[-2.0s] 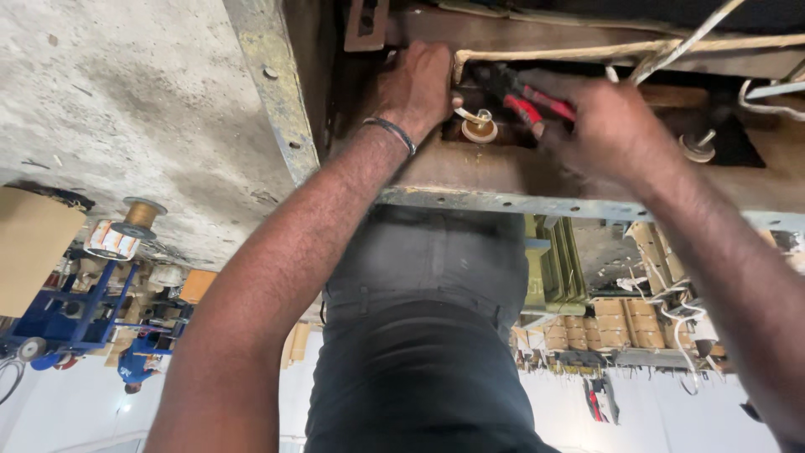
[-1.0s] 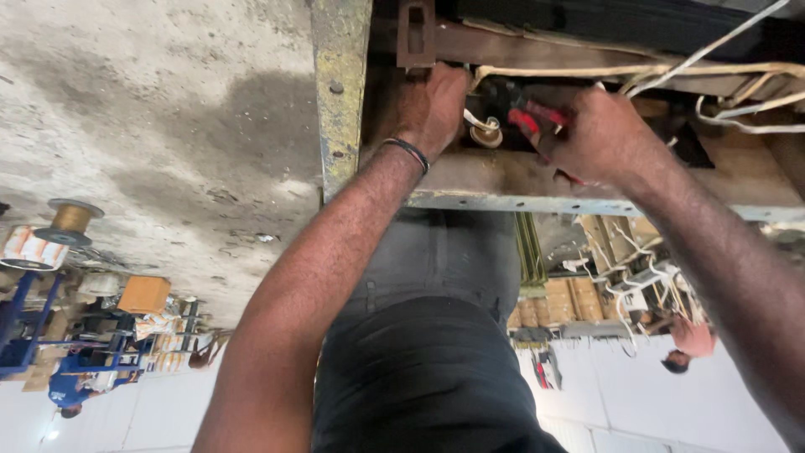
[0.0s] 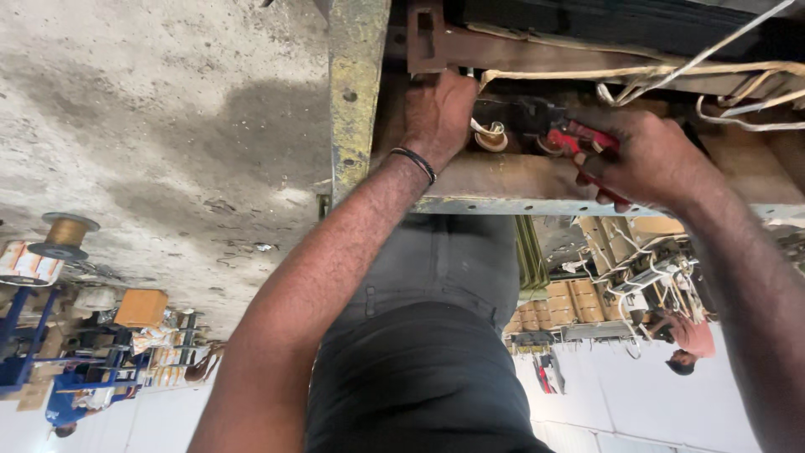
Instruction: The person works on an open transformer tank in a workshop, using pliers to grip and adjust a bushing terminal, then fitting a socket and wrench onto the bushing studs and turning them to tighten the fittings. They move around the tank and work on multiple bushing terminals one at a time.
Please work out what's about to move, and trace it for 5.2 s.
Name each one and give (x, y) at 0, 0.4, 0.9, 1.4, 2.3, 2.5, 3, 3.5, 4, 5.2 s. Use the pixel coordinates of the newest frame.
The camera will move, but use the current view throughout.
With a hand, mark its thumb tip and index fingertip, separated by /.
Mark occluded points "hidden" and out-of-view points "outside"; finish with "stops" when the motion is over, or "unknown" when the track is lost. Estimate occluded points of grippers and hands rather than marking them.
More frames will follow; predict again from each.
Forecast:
red-handled pliers: (563, 133) (552, 129) (555, 130) (571, 173) outside outside outside outside outside hidden
left hand: (459, 100)/(463, 100) (446, 102)/(448, 98) (441, 103)/(451, 90) (567, 232)/(564, 149) outside (513, 34)/(559, 11) (343, 203)/(356, 189) (236, 160)/(230, 141) (292, 220)/(286, 206) (301, 260)/(300, 249)
right hand: (576, 158)/(569, 116) (552, 163)/(547, 122) (576, 170)/(582, 140) (516, 214)/(539, 198) (449, 266)/(458, 259) (422, 283)/(430, 276) (306, 268)/(306, 263) (227, 269)/(233, 257) (260, 293)/(259, 284) (358, 304)/(355, 297)

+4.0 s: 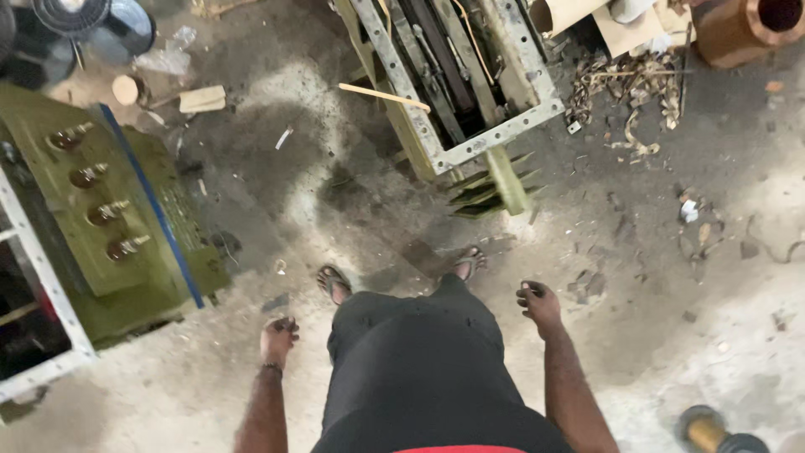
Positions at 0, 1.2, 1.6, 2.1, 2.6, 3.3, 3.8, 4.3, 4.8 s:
open-ended spanner: hidden hidden hidden (540, 106) (534, 93) (566, 313) (549, 311) (540, 296) (490, 253)
long offset wrench with socket: hidden hidden hidden hidden hidden outside outside outside (611, 58)
left hand: (298, 309)/(297, 314) (420, 258)/(416, 259) (511, 321)/(505, 326) (508, 246)/(498, 250) (542, 89)/(539, 86) (547, 294)/(558, 311) (546, 294)/(552, 308) (550, 288)/(558, 303) (505, 248)/(508, 251)
right hand: (522, 283)/(521, 282) (562, 102)/(559, 111) (499, 104)/(497, 111) (563, 125)/(557, 134) (561, 111)/(549, 107) outside outside outside (610, 64)/(601, 67)

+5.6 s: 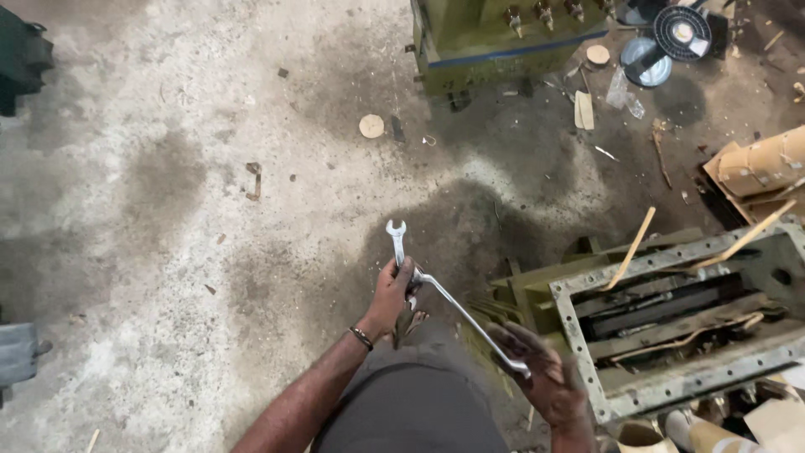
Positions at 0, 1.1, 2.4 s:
open-ended spanner: (400, 255) (441, 49) (485, 39)
long offset wrench with socket: (470, 321) (545, 110) (479, 82)
left hand: (409, 263)/(415, 276) (449, 42)/(439, 46) (491, 21)/(498, 7)
right hand: (571, 351)/(510, 323) (545, 101)/(549, 105) (505, 73)/(504, 80)

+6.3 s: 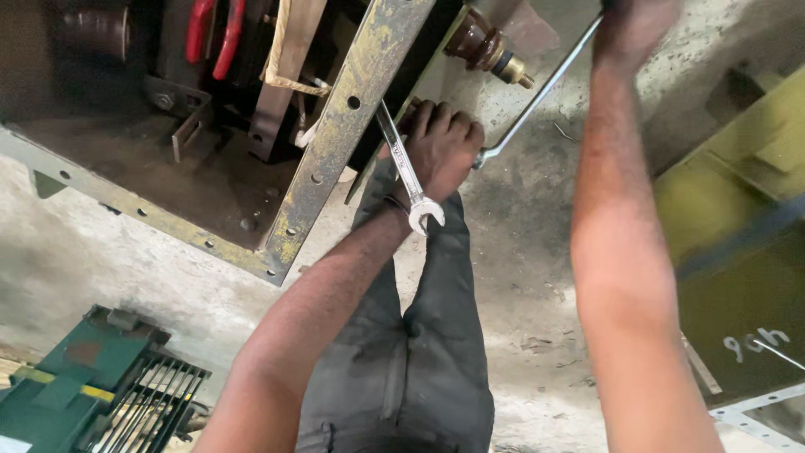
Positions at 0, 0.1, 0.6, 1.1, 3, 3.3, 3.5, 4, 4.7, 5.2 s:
open-ended spanner: (401, 164) (401, 164) (401, 164) (431, 127) hidden hidden hidden hidden hidden hidden
long offset wrench with socket: (541, 93) (506, 123) (458, 194) (481, 167) hidden hidden (501, 112) (482, 164) (470, 251) (575, 169)
left hand: (466, 145)/(474, 124) (465, 144)/(472, 124) (470, 146)/(471, 125) (468, 145)/(470, 129) (484, 152)/(487, 129) (485, 160)/(487, 127) (475, 154)/(482, 132) (470, 147)/(472, 134) stops
right hand: outside (535, 31)/(534, 31) (466, 218)/(455, 223) (422, 186)/(420, 173) unknown

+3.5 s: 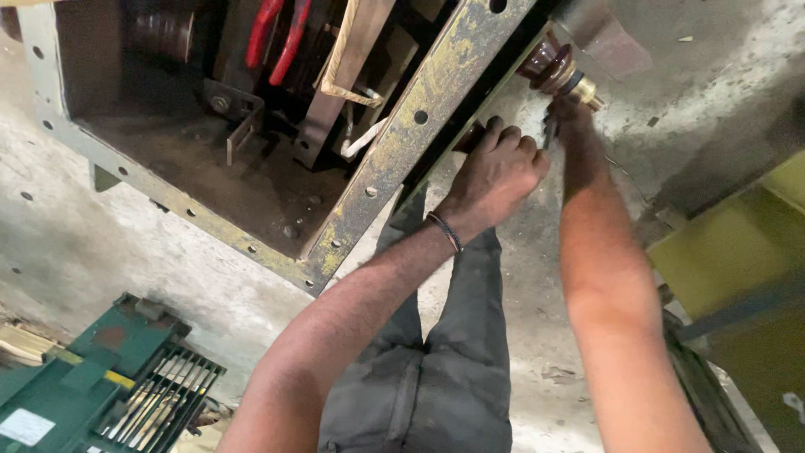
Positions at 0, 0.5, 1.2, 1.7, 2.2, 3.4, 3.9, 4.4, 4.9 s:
long offset wrench with socket: (550, 131) (528, 184) (521, 277) (644, 198) hidden (483, 222) (494, 267) (505, 226) (522, 187)
left hand: (523, 173)/(532, 151) (518, 165)/(520, 152) (524, 164)/(532, 146) (519, 164)/(524, 153) (514, 168)/(515, 157) (502, 172)/(511, 159) (516, 162)/(524, 151) (474, 229)/(479, 188) (485, 202)/(510, 161)
right hand: (553, 70)/(543, 74) (496, 186)/(484, 164) (500, 333)/(532, 300) outside unknown

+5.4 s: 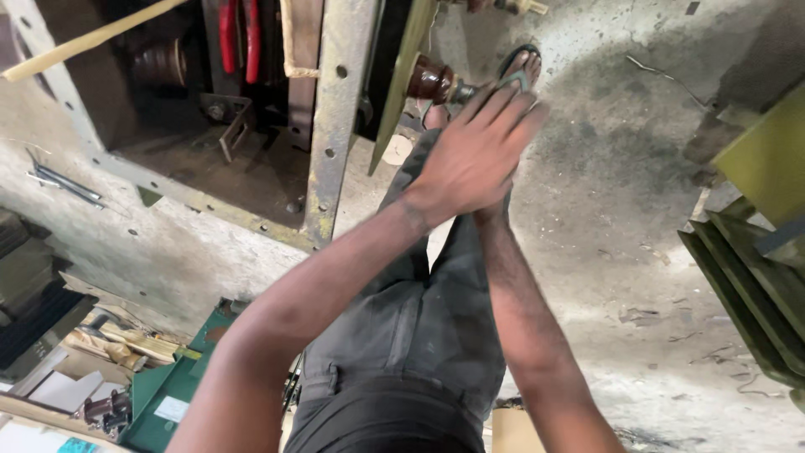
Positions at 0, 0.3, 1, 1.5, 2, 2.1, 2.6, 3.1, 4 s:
long offset wrench with socket: (470, 94) (472, 123) (476, 206) (501, 112) (494, 111) (491, 106) (487, 161) (491, 186) (489, 182)
left hand: (519, 146)/(523, 106) (518, 112)/(518, 99) (488, 113)/(491, 77) (462, 177)/(462, 140) (468, 175)/(477, 139) (476, 164)/(490, 123) (497, 108)/(502, 88) (498, 106)/(508, 90) (457, 212)/(452, 190)
right hand: (487, 150)/(481, 133) (457, 182)/(463, 178) (503, 133)/(496, 120) (509, 114)/(501, 96) (491, 112)/(489, 94) (491, 112)/(491, 94) (473, 173)/(472, 170) (451, 231)/(467, 214) (516, 120)/(512, 118)

